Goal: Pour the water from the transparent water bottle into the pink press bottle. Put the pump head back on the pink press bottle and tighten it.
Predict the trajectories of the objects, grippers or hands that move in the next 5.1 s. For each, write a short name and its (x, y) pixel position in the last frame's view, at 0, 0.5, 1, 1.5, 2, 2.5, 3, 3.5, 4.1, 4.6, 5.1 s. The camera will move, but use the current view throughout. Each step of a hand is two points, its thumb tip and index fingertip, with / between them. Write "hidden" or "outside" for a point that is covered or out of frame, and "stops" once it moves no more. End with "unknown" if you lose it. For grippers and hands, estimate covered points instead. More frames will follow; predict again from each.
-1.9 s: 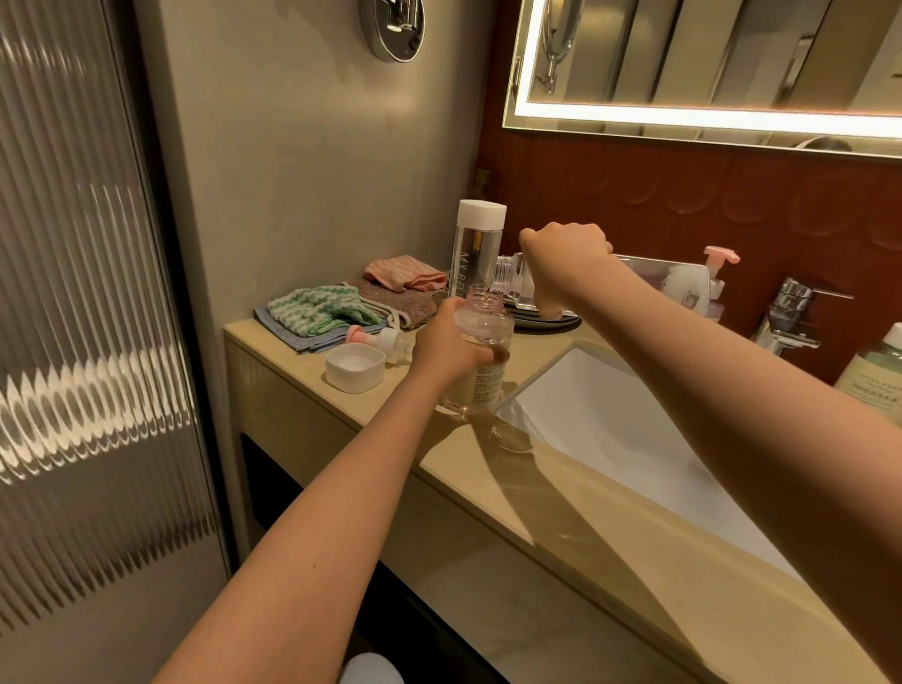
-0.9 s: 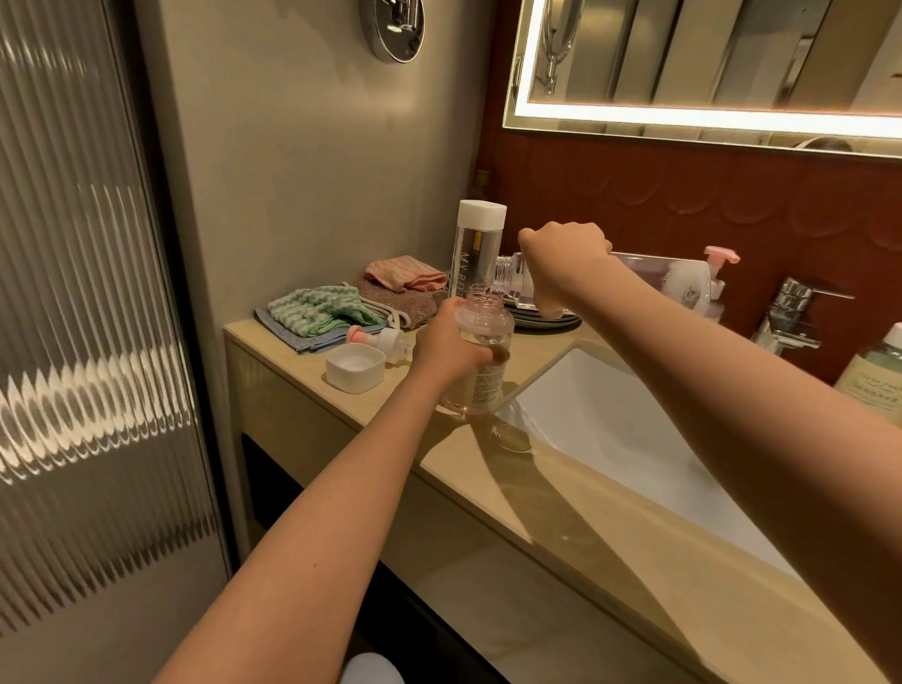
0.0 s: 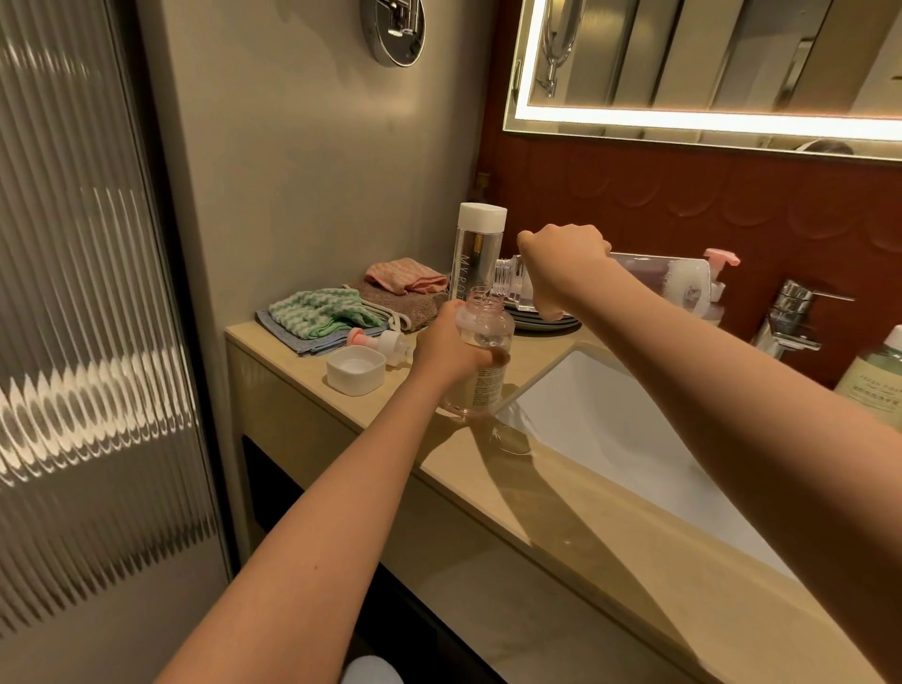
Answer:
transparent water bottle: (602, 282) (599, 291) (570, 328) (536, 307) (521, 306) (520, 304) (526, 293) stops
pink and white pump head: (385, 344) (385, 344) (385, 344) (385, 344) (385, 344) (385, 344) (385, 344) (389, 339) (386, 301) (363, 221) (422, 199)
left hand: (510, 351)/(469, 305) (510, 351)/(469, 304) (509, 351)/(466, 302) (509, 349)/(472, 304) (507, 354)/(469, 301) (506, 356)/(451, 292) (418, 342)/(416, 283) (398, 354)/(407, 321) (378, 299)/(401, 275) (329, 244)/(364, 214) (381, 228)/(434, 212)
right hand: (554, 288)/(533, 250) (556, 297)/(535, 253) (530, 330)/(543, 279) (509, 276)/(551, 252) (497, 275)/(546, 257) (511, 257)/(572, 230) (446, 342)/(511, 296) (440, 337)/(476, 322) (446, 336)/(472, 318) (440, 335)/(471, 321) (436, 336)/(469, 324)

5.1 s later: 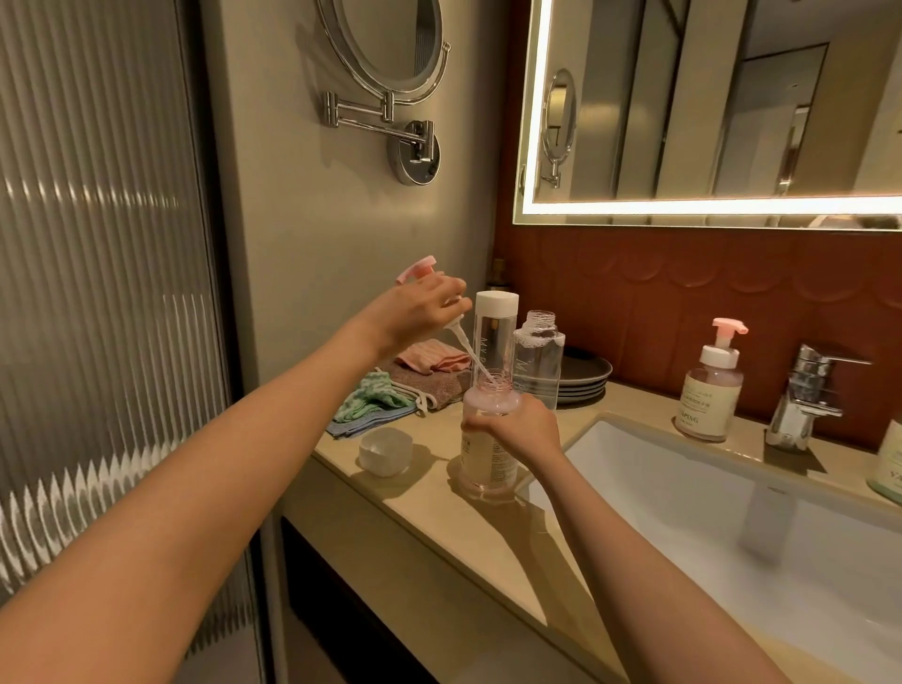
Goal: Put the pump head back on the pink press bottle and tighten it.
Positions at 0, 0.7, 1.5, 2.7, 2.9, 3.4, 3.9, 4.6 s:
pink and white pump head: (438, 300) (495, 370) stops
left hand: (405, 325)/(449, 310) (486, 406)/(516, 368) (509, 382)/(501, 358) (517, 364)/(511, 360) (505, 368)/(505, 355) (498, 372)/(502, 352) (504, 379)/(506, 356) (503, 382)/(506, 343)

